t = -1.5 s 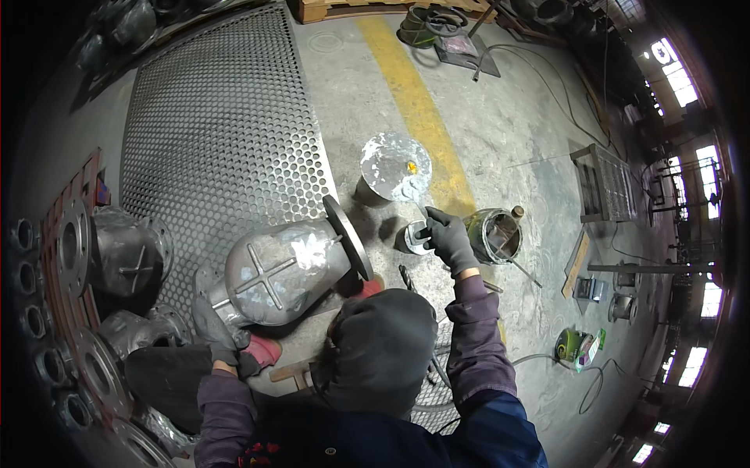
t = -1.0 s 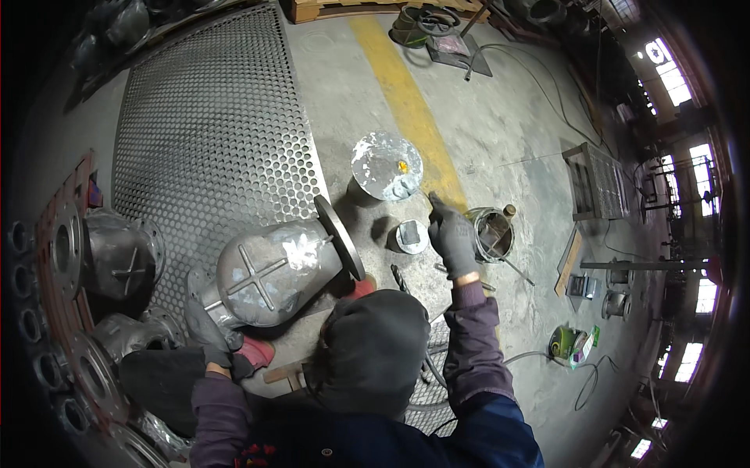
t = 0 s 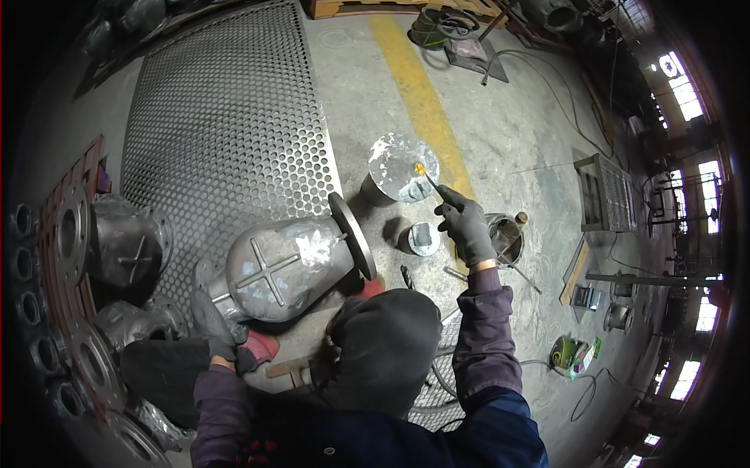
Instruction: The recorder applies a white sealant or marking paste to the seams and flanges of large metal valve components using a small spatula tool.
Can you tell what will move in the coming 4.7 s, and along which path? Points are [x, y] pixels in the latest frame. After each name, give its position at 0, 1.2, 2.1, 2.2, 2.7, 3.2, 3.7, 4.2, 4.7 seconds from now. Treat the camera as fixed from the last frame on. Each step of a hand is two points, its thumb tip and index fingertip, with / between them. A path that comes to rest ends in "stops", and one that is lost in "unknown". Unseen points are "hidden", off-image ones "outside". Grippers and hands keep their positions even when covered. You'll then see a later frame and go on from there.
small metal spatula: [431, 181] [427, 201] [419, 207] [425, 202] [425, 203] [411, 210] [424, 206] [419, 218] [416, 208]
left hand: [197, 307]/[204, 299] [201, 292]/[205, 282] [199, 291]/[202, 279] [202, 289]/[207, 279] stops
right hand: [444, 208]/[440, 191] [436, 218]/[431, 203] [429, 222]/[423, 208] [433, 222]/[426, 208] [433, 223]/[428, 205] [418, 223]/[413, 212] [423, 230]/[424, 212] [428, 228]/[421, 220] [422, 218]/[417, 207]

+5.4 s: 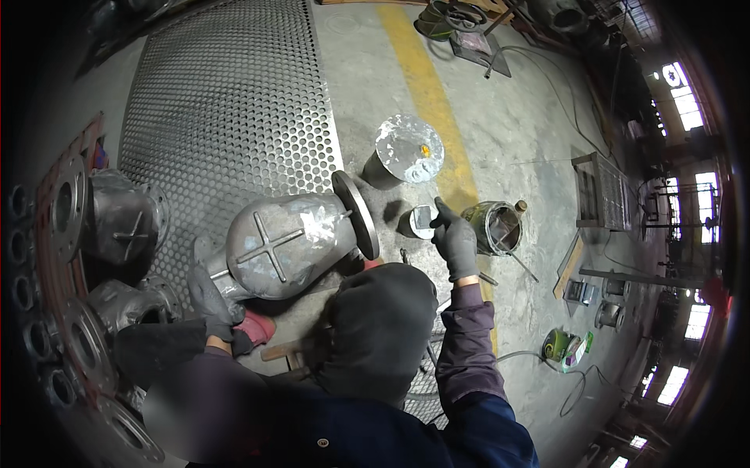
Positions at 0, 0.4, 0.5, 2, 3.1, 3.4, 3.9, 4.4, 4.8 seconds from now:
small metal spatula: [436, 197] [419, 194] [415, 192] [433, 185] [431, 183] [424, 185] [429, 183] [424, 190] [432, 194]
right hand: [438, 222]/[434, 203] [426, 206]/[423, 195] [421, 203]/[415, 192] [441, 204]/[436, 190] [438, 206]/[431, 188] [433, 208]/[428, 192] stops

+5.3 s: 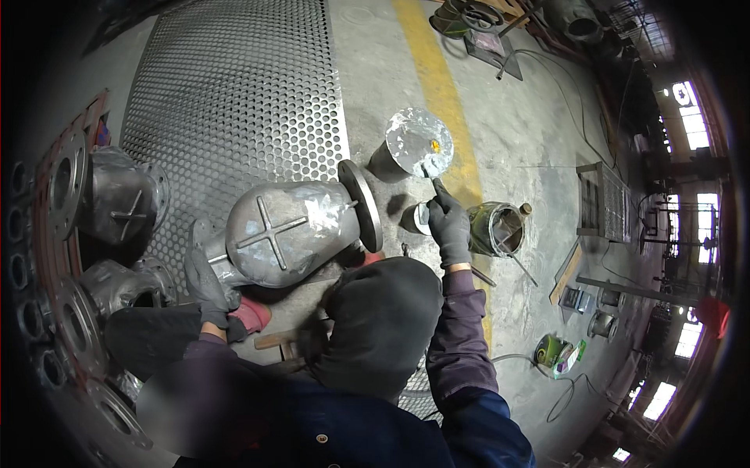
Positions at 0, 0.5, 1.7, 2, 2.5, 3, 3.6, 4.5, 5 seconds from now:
small metal spatula: [432, 178] [427, 187] [444, 188] [442, 185] [431, 185] [457, 170] [362, 229] [377, 227] [362, 228]
large flanged metal valve body: [291, 233] [292, 233] [304, 233] [290, 233] [289, 234] [277, 236] [265, 243] [278, 237] [284, 236]
left hand: [195, 254]/[197, 246] [195, 253]/[203, 245] [186, 259]/[197, 256] [196, 254]/[203, 249] [196, 255]/[204, 247] [211, 247]/[204, 239] [256, 222]/[218, 193] [171, 266]/[173, 250] [187, 257]/[208, 241]
right hand: [434, 204]/[435, 190] [432, 199]/[427, 189] [427, 216]/[428, 204] [442, 222]/[441, 206] [439, 216]/[435, 204] [471, 183]/[461, 167] [369, 238]/[366, 225] [387, 246]/[379, 228] [383, 252]/[378, 233]

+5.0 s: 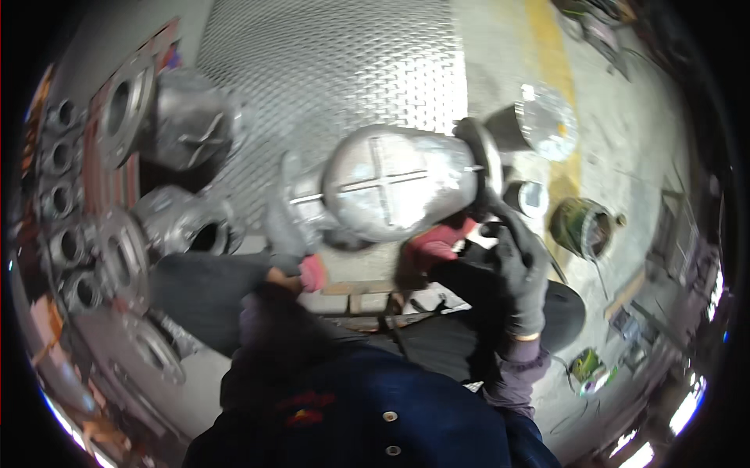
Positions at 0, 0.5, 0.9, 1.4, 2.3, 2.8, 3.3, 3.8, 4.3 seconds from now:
small metal spatula: [489, 199] [450, 206] [447, 202] [531, 140] [384, 218] [380, 220] [439, 236] [396, 236] [393, 226]
large flanged metal valve body: [393, 184] [400, 179] [403, 177] [403, 179] [402, 179] [409, 177] [403, 178] [398, 171] [390, 188]
left hand: [273, 187]/[300, 173] [287, 182]/[306, 174] [292, 177]/[311, 173] [306, 175]/[301, 166] [302, 165]/[302, 157] [314, 163]/[307, 155] [346, 185]/[310, 149] [350, 175]/[332, 145] [299, 186]/[289, 160]
right hand: [506, 231]/[503, 208] [451, 235]/[455, 205] [448, 232]/[452, 206] [524, 165]/[522, 147] [402, 261]/[392, 218] [394, 259]/[388, 224] [440, 277]/[443, 242] [423, 281]/[416, 239] [417, 268]/[402, 229]

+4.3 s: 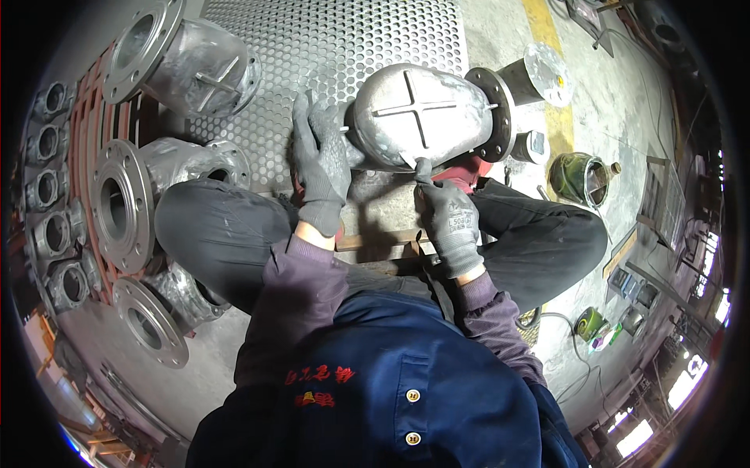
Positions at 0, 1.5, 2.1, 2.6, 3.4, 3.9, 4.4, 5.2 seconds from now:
small metal spatula: [412, 163] [429, 164] [440, 161] [486, 152] [506, 121] [514, 107] [502, 92] hidden
left hand: [325, 113]/[309, 95] [340, 117]/[305, 99] [381, 123]/[335, 97] [377, 120]/[334, 76] [299, 121]/[314, 115] [301, 105]/[319, 106] [311, 105]/[306, 107] [317, 102]/[311, 98]
right hand: [439, 204]/[422, 164] [441, 208]/[436, 175] [449, 193]/[449, 169] [485, 182]/[487, 158] [508, 118]/[509, 103] [499, 114]/[504, 103] [489, 123]/[487, 105] [503, 107]/[507, 99]

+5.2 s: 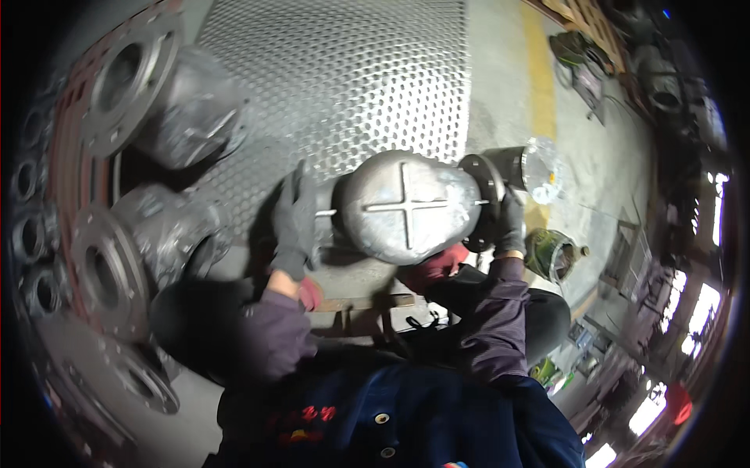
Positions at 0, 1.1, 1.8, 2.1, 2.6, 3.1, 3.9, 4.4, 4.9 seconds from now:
small metal spatula: hidden [504, 93] [409, 107] [495, 129] [539, 173] [482, 214] [398, 262] [302, 311] [473, 341]
large flanged metal valve body: [404, 208] [314, 233] [291, 223] [360, 236] [427, 242] [366, 231] [384, 225] stops
pneumatic die grinder with hose: hidden hidden hidden hidden hidden hidden hidden [463, 308] [485, 348]
left hand: [317, 175]/[311, 163] [265, 180]/[286, 158] [332, 278]/[325, 248] [336, 287]/[289, 241] [393, 259]/[380, 211] [297, 203]/[295, 153] [459, 317]/[484, 303] [297, 329]/[307, 305] [467, 356]/[472, 323]
right hand: [494, 195]/[499, 184] [470, 113]/[472, 71] [386, 141]/[370, 109] [467, 153]/[452, 123] [522, 193]/[507, 165] [465, 228]/[473, 200] [565, 314]/[583, 285] [461, 325]/[463, 320] [489, 406]/[496, 374]

